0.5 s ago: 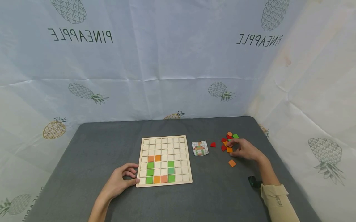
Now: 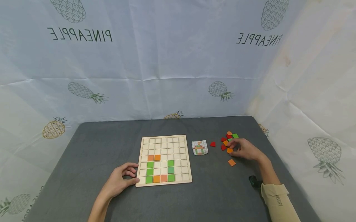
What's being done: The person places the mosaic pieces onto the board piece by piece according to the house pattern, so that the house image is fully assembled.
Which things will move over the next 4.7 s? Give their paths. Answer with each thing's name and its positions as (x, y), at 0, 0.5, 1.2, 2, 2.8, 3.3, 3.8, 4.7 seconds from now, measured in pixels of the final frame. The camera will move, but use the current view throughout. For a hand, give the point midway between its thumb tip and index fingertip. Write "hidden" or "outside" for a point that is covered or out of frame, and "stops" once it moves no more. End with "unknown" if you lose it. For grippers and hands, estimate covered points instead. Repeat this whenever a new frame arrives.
bright orange square tile: (230, 150) (221, 148) (191, 145) (167, 154) (164, 157) stops
right hand: (230, 152) (221, 150) (190, 148) (164, 157) (162, 160) (167, 159) (180, 155) (225, 158)

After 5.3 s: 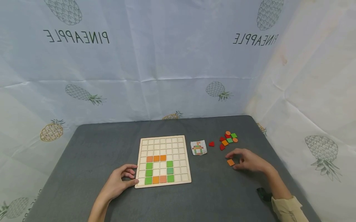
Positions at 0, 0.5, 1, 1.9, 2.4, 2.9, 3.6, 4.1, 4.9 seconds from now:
pale orange square tile: (231, 163) (231, 163) (224, 159) (195, 149) (175, 154) (170, 158) stops
right hand: (231, 165) (231, 165) (224, 161) (193, 152) (174, 157) (168, 161) (169, 161) (180, 153) (210, 146)

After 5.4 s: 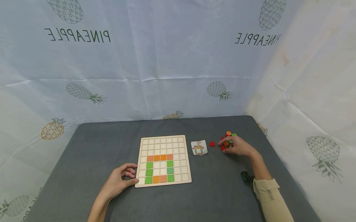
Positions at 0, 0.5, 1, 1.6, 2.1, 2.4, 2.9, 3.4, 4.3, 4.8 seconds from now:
red quarter-circle tile: (223, 147) (223, 148) (222, 147) (202, 146) (182, 151) (177, 155) stops
right hand: (222, 150) (223, 150) (222, 149) (201, 149) (180, 155) (175, 159) (174, 159) (177, 157) (204, 143) (211, 145)

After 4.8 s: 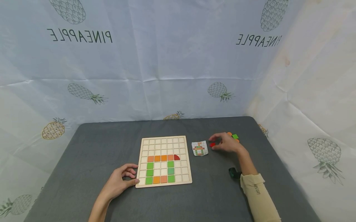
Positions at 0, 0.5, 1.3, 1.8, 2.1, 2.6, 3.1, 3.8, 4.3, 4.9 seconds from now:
red quarter-circle tile: (213, 144) (213, 145) (208, 142) (187, 143) (173, 147) (151, 154) (143, 159) stops
right hand: (212, 146) (213, 147) (208, 144) (186, 146) (172, 149) (150, 158) (142, 163) (143, 163) (153, 154) (183, 140)

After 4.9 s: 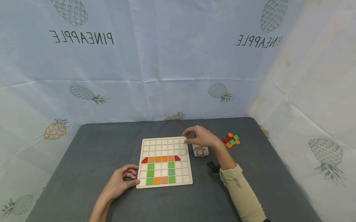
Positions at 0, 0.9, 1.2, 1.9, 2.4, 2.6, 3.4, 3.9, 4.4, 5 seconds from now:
red quarter-circle tile: (225, 141) (225, 141) (225, 141) (224, 140) (224, 139) (220, 138) (183, 144) (161, 151) (155, 153) (155, 152)
right hand: (183, 141) (221, 137) (223, 141) (221, 143) (221, 142) (218, 141) (179, 146) (157, 155) (151, 158) (150, 159)

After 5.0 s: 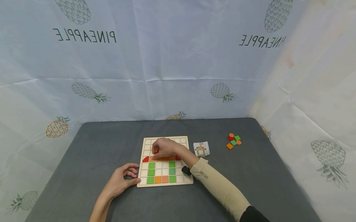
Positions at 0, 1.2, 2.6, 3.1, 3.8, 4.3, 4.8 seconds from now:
red quarter-circle tile: (156, 152) (153, 162) (152, 154) stops
right hand: (152, 159) (154, 158) (152, 156) (151, 154) (163, 148) (187, 141) (216, 137)

